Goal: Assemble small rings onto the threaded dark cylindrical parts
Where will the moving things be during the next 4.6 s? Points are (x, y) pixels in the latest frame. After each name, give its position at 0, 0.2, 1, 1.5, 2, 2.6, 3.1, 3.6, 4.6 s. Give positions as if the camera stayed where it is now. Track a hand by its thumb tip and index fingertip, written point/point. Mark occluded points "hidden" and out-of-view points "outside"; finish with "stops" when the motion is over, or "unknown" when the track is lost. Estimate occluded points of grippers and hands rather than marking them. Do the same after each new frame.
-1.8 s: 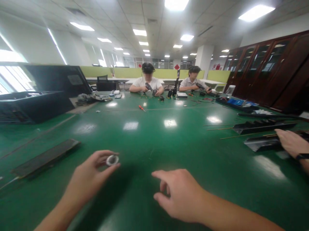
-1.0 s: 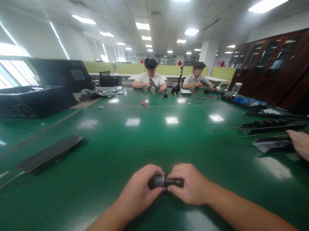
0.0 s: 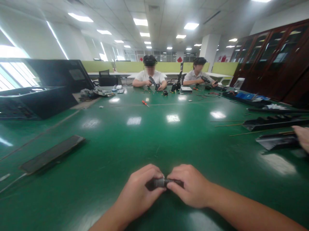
dark threaded cylindrical part with silver collar: (163, 183) (163, 183) (161, 181) (161, 181) (159, 175) (158, 178) (158, 175) (157, 174) (156, 172)
left hand: (162, 187)/(163, 183) (162, 187)/(162, 183) (160, 185)/(161, 181) (159, 183)/(159, 180) (157, 176)/(158, 175) (157, 180)/(157, 176) (157, 178)/(156, 175) (156, 177)/(155, 173) (154, 176)/(157, 164)
right hand: (168, 185)/(171, 190) (168, 185)/(172, 190) (167, 187)/(173, 191) (168, 183)/(168, 187) (168, 179)/(167, 182) (170, 181)/(169, 182) (171, 179)/(170, 180) (172, 178)/(171, 178) (173, 177)/(172, 177)

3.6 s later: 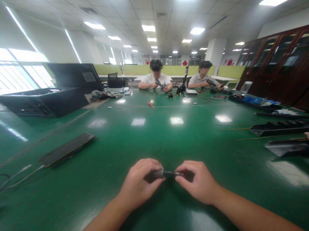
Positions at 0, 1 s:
left hand: (162, 176)/(161, 172) (160, 175)/(163, 164)

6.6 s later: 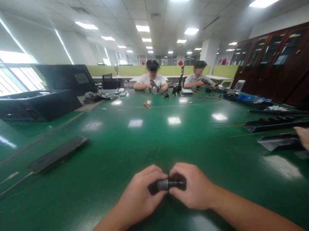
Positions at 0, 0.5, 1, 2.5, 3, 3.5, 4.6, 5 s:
dark threaded cylindrical part with silver collar: (167, 184) (168, 183) (168, 185) (165, 182) (165, 181) (165, 180) (161, 177) (121, 153)
left hand: (162, 189)/(168, 182) (165, 188)/(169, 179) (164, 189)/(169, 181) (162, 185)/(166, 176) (161, 184)/(166, 175) (161, 185)/(166, 175) (158, 180)/(161, 172) (128, 156)/(126, 151)
right hand: (174, 191)/(172, 183) (172, 188)/(172, 187) (170, 188)/(172, 189) (172, 184)/(174, 185) (172, 183)/(174, 185) (172, 182)/(173, 184) (176, 174)/(177, 178) (181, 156)/(184, 173)

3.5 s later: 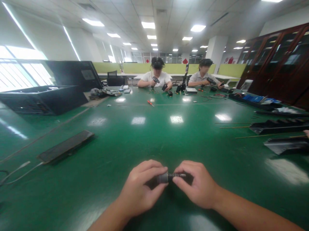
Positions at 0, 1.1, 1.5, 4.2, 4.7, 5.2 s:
dark threaded cylindrical part with silver collar: (168, 177) (164, 173) (125, 148) hidden hidden hidden
dark threaded cylindrical part with silver collar: hidden hidden hidden (30, 206) (97, 188) (135, 177)
left hand: (163, 181)/(169, 172) (161, 177)/(164, 168) (132, 151)/(130, 147) unknown
right hand: (175, 179)/(176, 181) (179, 172)/(180, 175) (185, 154)/(187, 171) (177, 205)/(164, 188) (177, 206)/(164, 189) (172, 192)/(167, 192)

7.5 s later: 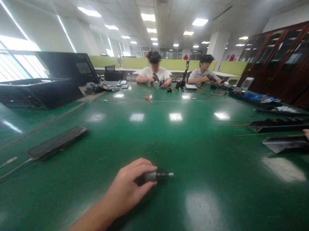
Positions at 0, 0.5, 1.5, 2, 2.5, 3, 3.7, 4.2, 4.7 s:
dark threaded cylindrical part with silver collar: (155, 176) (154, 174) (159, 182) (159, 181) (158, 180) (156, 179) (155, 178) (153, 175) (151, 173)
left hand: (153, 180)/(158, 172) (152, 178)/(157, 172) (156, 189)/(161, 180) (157, 186)/(161, 177) (156, 186)/(160, 177) (155, 184)/(159, 176) (153, 183)/(157, 173) (151, 181)/(154, 172) (150, 177)/(153, 169)
right hand: outside (197, 204)/(175, 227) (164, 186)/(161, 180) (164, 185)/(162, 184) (165, 184)/(162, 183) (166, 183)/(163, 182) (166, 181)/(165, 180) (167, 179)/(166, 178) (168, 177)/(167, 177)

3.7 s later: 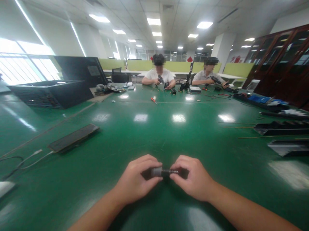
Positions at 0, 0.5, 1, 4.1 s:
right hand: (172, 176)/(171, 175) (173, 174)/(172, 174) (174, 172)/(173, 172) (165, 195)/(158, 176)

